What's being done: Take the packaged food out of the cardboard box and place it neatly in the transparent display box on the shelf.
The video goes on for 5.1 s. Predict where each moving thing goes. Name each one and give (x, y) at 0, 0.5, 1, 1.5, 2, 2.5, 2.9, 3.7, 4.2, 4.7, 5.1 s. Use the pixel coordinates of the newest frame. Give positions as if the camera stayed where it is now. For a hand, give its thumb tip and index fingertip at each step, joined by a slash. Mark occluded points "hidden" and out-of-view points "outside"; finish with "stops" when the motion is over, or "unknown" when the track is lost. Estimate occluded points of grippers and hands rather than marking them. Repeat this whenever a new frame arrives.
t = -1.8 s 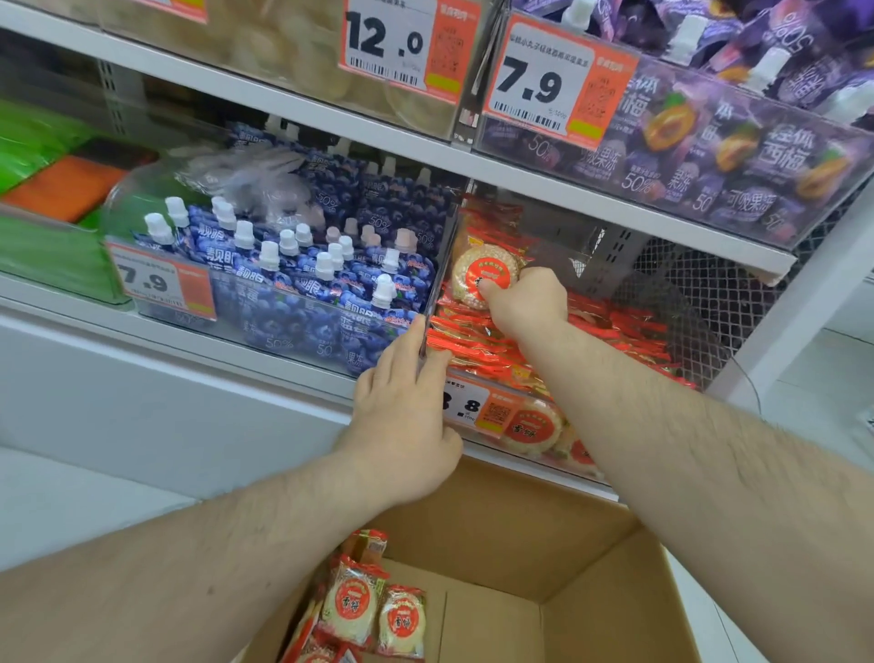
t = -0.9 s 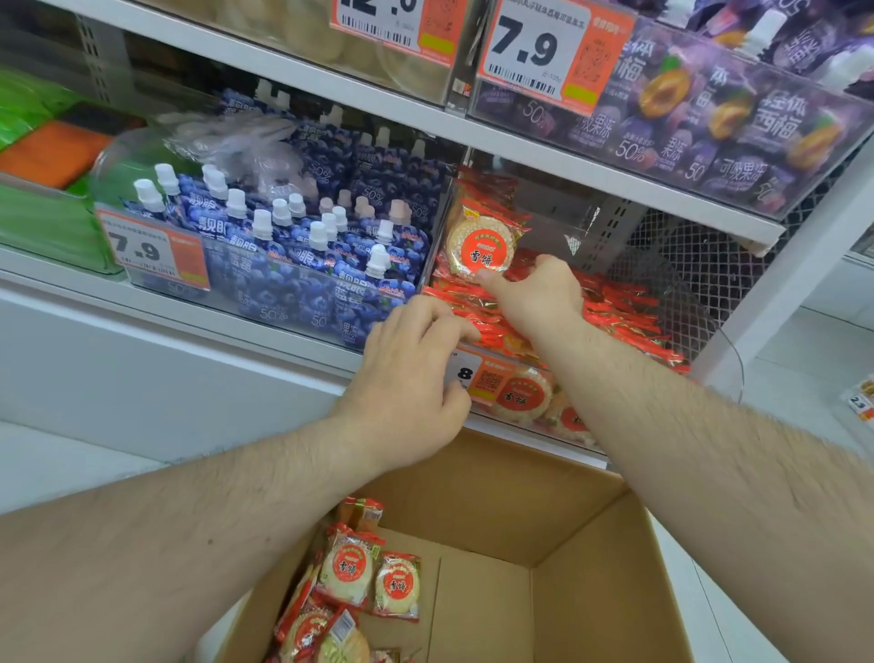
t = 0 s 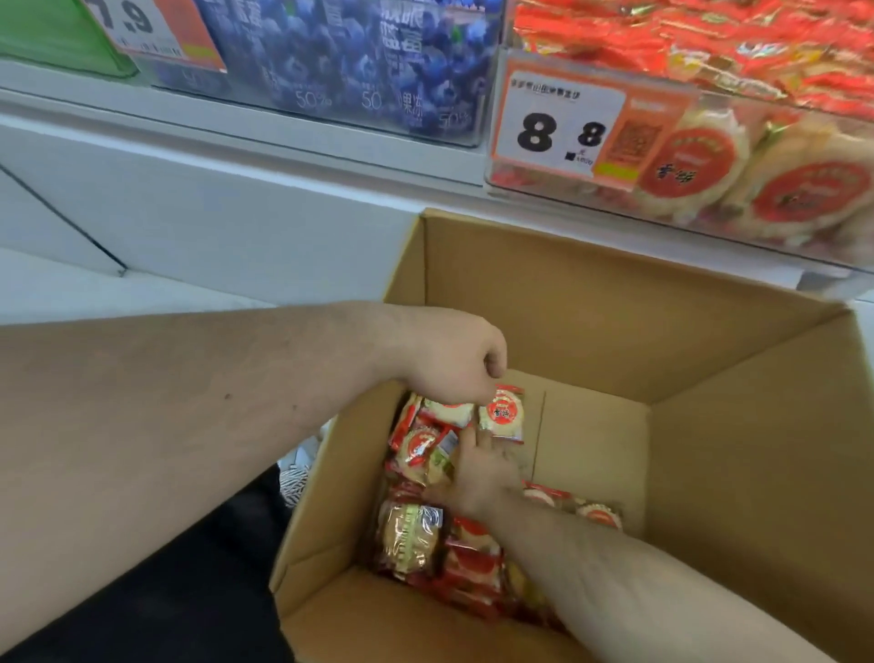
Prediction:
red-wrapped round rice cracker packet: (442, 462) (502, 405) (476, 393) (478, 374) (540, 337) (568, 287) (592, 260) (579, 256) hidden hidden hidden
red-wrapped round rice cracker packet: (483, 493) (483, 493) (483, 493) (499, 470) (661, 464) hidden hidden outside hidden outside outside
left hand: (496, 387)/(504, 375) (504, 397)/(503, 325) (485, 400)/(490, 345) (502, 363)/(485, 356) (546, 303)/(539, 305) (534, 287)/(539, 285) (573, 302)/(592, 273) (641, 347)/(658, 253) (694, 305)/(699, 243) (557, 127)/outside (553, 149)/outside
right hand: (425, 489)/(470, 427) (520, 384)/(463, 395) (488, 478)/(496, 473) (500, 485)/(506, 478) (635, 433)/(644, 420) (733, 446)/(700, 394) (757, 322)/(677, 274) (629, 322)/(671, 311) (666, 275)/(654, 235) outside outside

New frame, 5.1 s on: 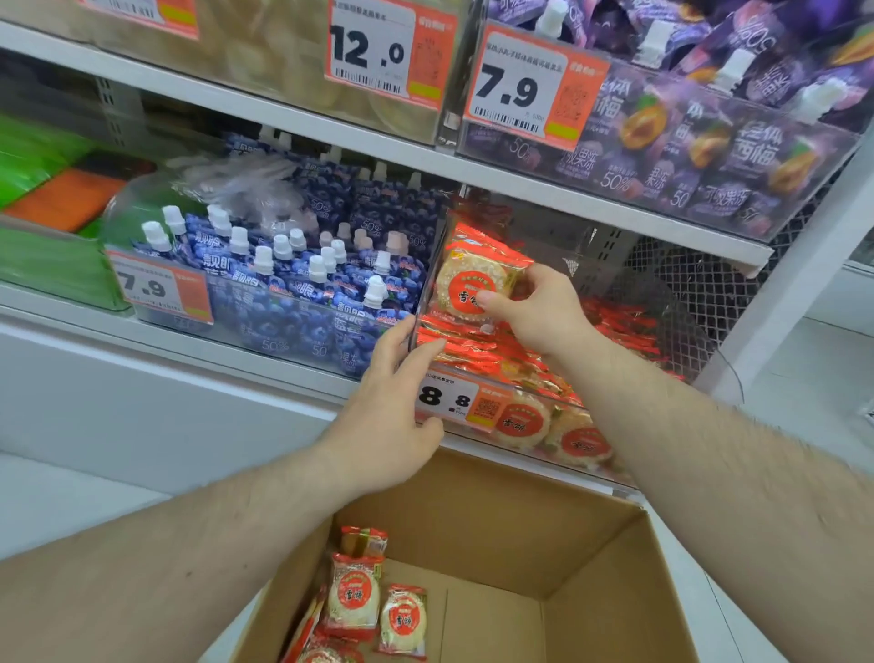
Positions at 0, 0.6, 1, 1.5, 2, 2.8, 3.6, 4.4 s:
left hand: (439, 412)/(446, 329) (450, 421)/(454, 343) (445, 423)/(454, 369) (449, 423)/(456, 366) (447, 424)/(451, 334) (451, 426)/(454, 343) (448, 420)/(448, 329) (450, 418)/(463, 380)
right hand: (475, 289)/(495, 286) (465, 292)/(489, 316) (459, 297)/(488, 307) (488, 288)/(536, 274) (519, 270)/(499, 255) (509, 305)/(518, 276) (490, 280)/(514, 265) (503, 302)/(539, 282)

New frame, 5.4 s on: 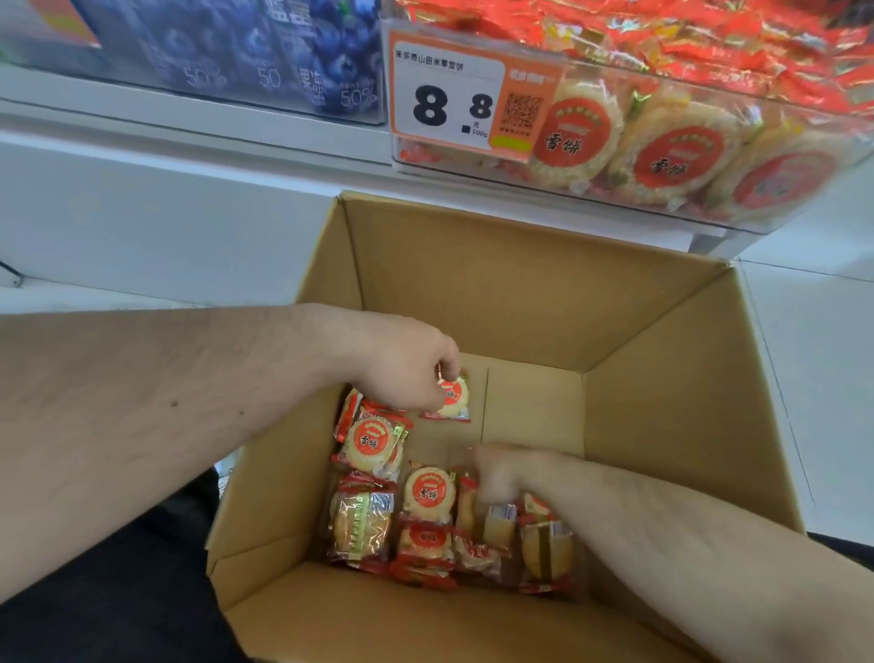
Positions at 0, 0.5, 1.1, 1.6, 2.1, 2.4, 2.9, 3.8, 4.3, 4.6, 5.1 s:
red-wrapped round rice cracker packet: (486, 517) (445, 335) (448, 380) (447, 311) (474, 278) (472, 237) (481, 221) (472, 298) hidden hidden hidden
red-wrapped round rice cracker packet: (546, 551) (546, 551) (550, 482) (555, 395) (569, 266) (561, 242) (589, 234) (567, 275) (584, 225) (570, 186) outside
left hand: (441, 398)/(459, 375) (416, 357)/(433, 331) (451, 406)/(454, 382) (443, 326)/(457, 313) (483, 264)/(527, 270) (547, 271)/(547, 253) (495, 284)/(527, 232) (540, 232)/(541, 257) (580, 172)/(575, 209) (557, 201)/(567, 140) (407, 47)/outside
right hand: (481, 515)/(482, 494) (451, 304)/(433, 343) unknown

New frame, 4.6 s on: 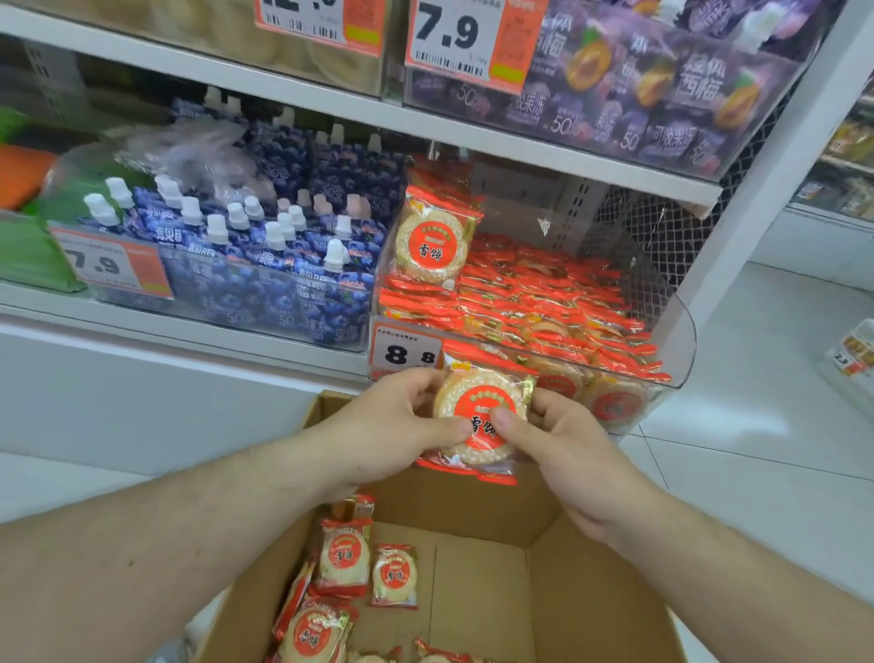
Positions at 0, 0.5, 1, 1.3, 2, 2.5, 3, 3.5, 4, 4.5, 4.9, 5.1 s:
red-wrapped round rice cracker packet: (481, 414) (449, 250) (428, 273) (429, 268) (429, 254) stops
red-wrapped round rice cracker packet: outside outside outside outside outside outside (401, 534) (409, 573) (403, 572) (438, 513) (460, 452) hidden
red-wrapped round rice cracker packet: outside outside outside outside outside outside outside outside (474, 617) (487, 500) (497, 470) (481, 444)
left hand: (472, 426)/(476, 389) (385, 334)/(383, 285) (399, 345)/(398, 275) (399, 346)/(392, 279) (403, 509)/(420, 500) (406, 575)/(420, 562) (411, 526)/(367, 517) (422, 577)/(415, 564) (413, 545)/(393, 543) (443, 473)/(454, 477) (500, 472)/(493, 437) (476, 436)/(479, 403)
right hand: (490, 410)/(480, 397) (455, 248)/(473, 247) (427, 261)/(453, 253) (429, 264)/(463, 246) (437, 458)/(447, 466) (392, 646)/(431, 648) (382, 556)/(415, 547) (475, 631)/(499, 632) (454, 614)/(484, 602) (443, 503)/(501, 444) (443, 504)/(505, 393) (494, 452)/(520, 388)

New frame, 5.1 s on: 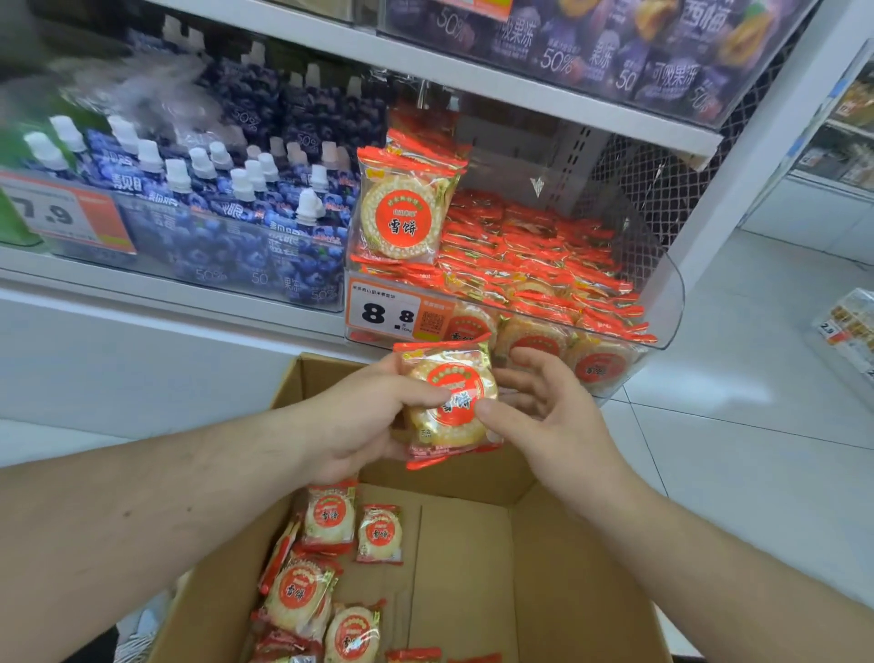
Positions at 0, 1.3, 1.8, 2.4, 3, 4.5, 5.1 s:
red-wrapped round rice cracker packet: (449, 399) (494, 177) (482, 171) stops
red-wrapped round rice cracker packet: hidden hidden hidden hidden hidden (427, 593) (370, 478)
left hand: (454, 396)/(459, 364) (447, 221)/(441, 139) (445, 221)/(440, 143) (446, 225)/(439, 142) (459, 227)/(465, 170) (374, 546)/(385, 506) (376, 473)/(373, 441)
right hand: (470, 410)/(502, 348) (492, 180)/(516, 172) (476, 174)/(496, 172) (493, 188)/(489, 198) (503, 180)/(524, 185) (419, 565)/(422, 584) (412, 475)/(391, 525)

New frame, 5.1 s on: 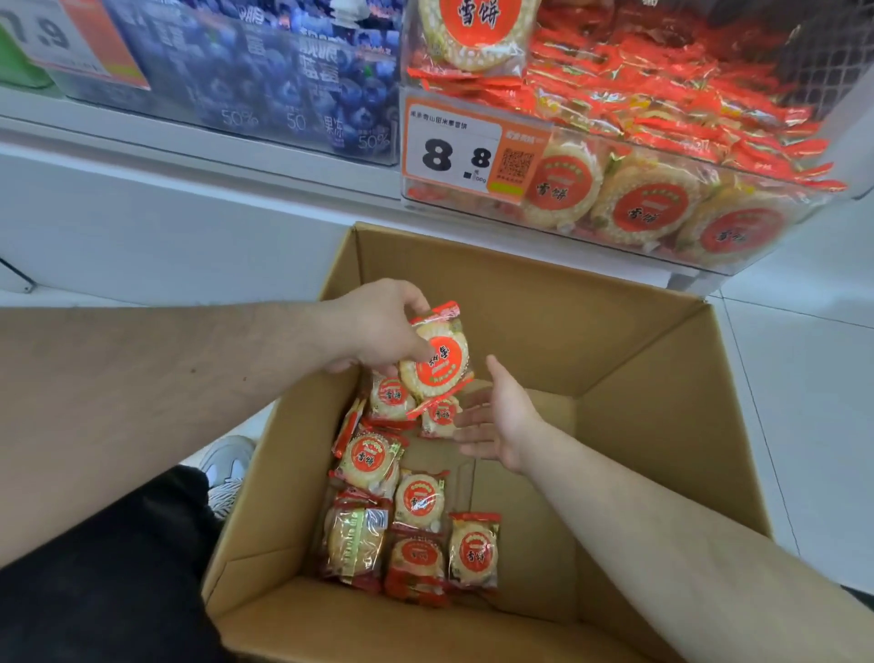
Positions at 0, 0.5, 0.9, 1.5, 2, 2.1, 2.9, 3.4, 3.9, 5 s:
red-wrapped round rice cracker packet: (436, 358) (440, 430) (446, 375) (463, 290) (497, 314) hidden hidden hidden hidden hidden
red-wrapped round rice cracker packet: (474, 551) (474, 551) (474, 476) (569, 373) (582, 324) (563, 326) (549, 338) (569, 223) (600, 198) outside
left hand: (439, 356)/(435, 323) (442, 415)/(449, 384) (433, 375)/(441, 342) (447, 298)/(439, 285) (493, 357)/(516, 307) (507, 372)/(535, 309) (558, 377)/(542, 331) (561, 276)/(545, 240) (602, 264)/(569, 195) (455, 194)/(490, 102)
right hand: (476, 362)/(452, 409) (464, 566)/(471, 500) (477, 478)/(480, 469) (581, 383)/(575, 366) (584, 323)/(562, 302) (571, 326)/(560, 293) (543, 331)/(549, 283) (594, 236)/(570, 250) (573, 247)/(560, 250) outside

